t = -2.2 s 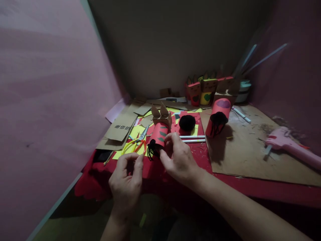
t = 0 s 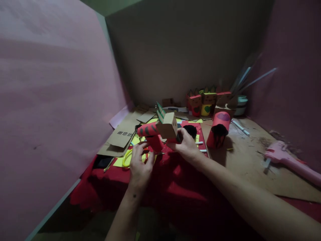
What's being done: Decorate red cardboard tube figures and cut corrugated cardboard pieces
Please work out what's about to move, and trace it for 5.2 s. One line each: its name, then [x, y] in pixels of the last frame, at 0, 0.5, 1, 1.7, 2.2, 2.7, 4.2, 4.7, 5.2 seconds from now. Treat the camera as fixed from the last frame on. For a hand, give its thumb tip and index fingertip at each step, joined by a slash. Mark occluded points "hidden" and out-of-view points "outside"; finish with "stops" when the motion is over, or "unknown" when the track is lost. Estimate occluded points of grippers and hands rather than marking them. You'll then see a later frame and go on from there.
red tube animal with green stripes: [160, 129] [168, 125] [171, 127] [164, 101] [177, 94] [183, 97] [190, 97] stops
left hand: [152, 151]/[151, 146] [168, 147]/[165, 141] [185, 136]/[177, 132] [164, 118]/[161, 112] [178, 102]/[175, 99] [184, 98]/[182, 97] [184, 101]/[183, 101] [211, 100]/[202, 106] [236, 114]/[227, 111]
right hand: [168, 144]/[173, 135] [171, 142]/[175, 135] [175, 136]/[175, 135] [185, 153]/[177, 139] [228, 179]/[218, 174] unknown

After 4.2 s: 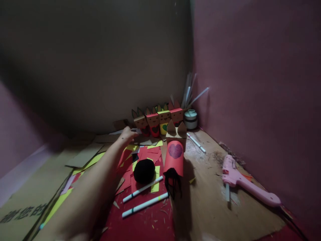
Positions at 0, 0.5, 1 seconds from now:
left hand: [139, 125]/[139, 124] [158, 134]/[152, 140] [189, 151]/[181, 141]

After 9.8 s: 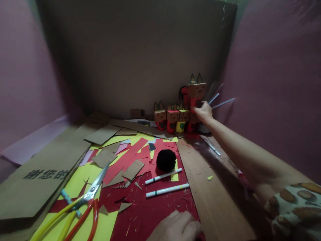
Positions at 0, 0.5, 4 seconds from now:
red tube animal with purple patch: [195, 94] [195, 94] [184, 98]
left hand: [198, 238]/[196, 233] [198, 238]/[197, 232] [160, 184]/[163, 194]
right hand: [192, 107]/[199, 103] [191, 107]/[200, 102] [173, 187]/[169, 187]

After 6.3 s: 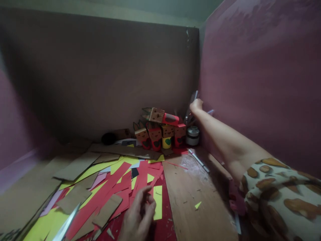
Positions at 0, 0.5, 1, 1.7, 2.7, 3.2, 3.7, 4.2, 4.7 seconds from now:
red tube animal with purple patch: [162, 116] [162, 116] [162, 116] [169, 109] [178, 111] stops
corrugated cardboard strip: [25, 199] [25, 199] [25, 199] [25, 199] [25, 199] [25, 199] [25, 199] [18, 215] outside
left hand: [153, 201]/[154, 191] [155, 206]/[157, 195] [156, 208]/[160, 197] [155, 213]/[161, 202] [156, 214]/[163, 202] [156, 214]/[163, 201] [144, 213]/[150, 196] outside outside

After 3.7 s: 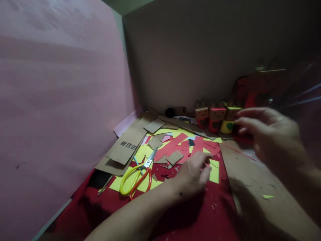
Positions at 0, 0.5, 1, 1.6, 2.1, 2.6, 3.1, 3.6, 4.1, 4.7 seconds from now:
corrugated cardboard strip: [130, 141] [133, 138] [124, 129] [185, 151] [212, 169] [193, 154] [191, 152] [195, 158] [194, 152] [168, 131]
left hand: [207, 166]/[211, 158] [131, 155]/[123, 140] [113, 147]/[109, 149] outside/[225, 230] [201, 186]/[193, 179] [200, 147]/[195, 145] [202, 150]/[199, 145] [204, 158]/[201, 151] [211, 166]/[207, 159] [192, 148]/[188, 147]
right hand: [242, 118]/[244, 112] [223, 173]/[219, 174] [224, 175]/[217, 173] [211, 200]/[195, 166] [239, 179]/[211, 181] [227, 180]/[211, 182] [215, 180]/[208, 179] [212, 182]/[206, 183] [212, 184]/[204, 185] [208, 199]/[204, 198]

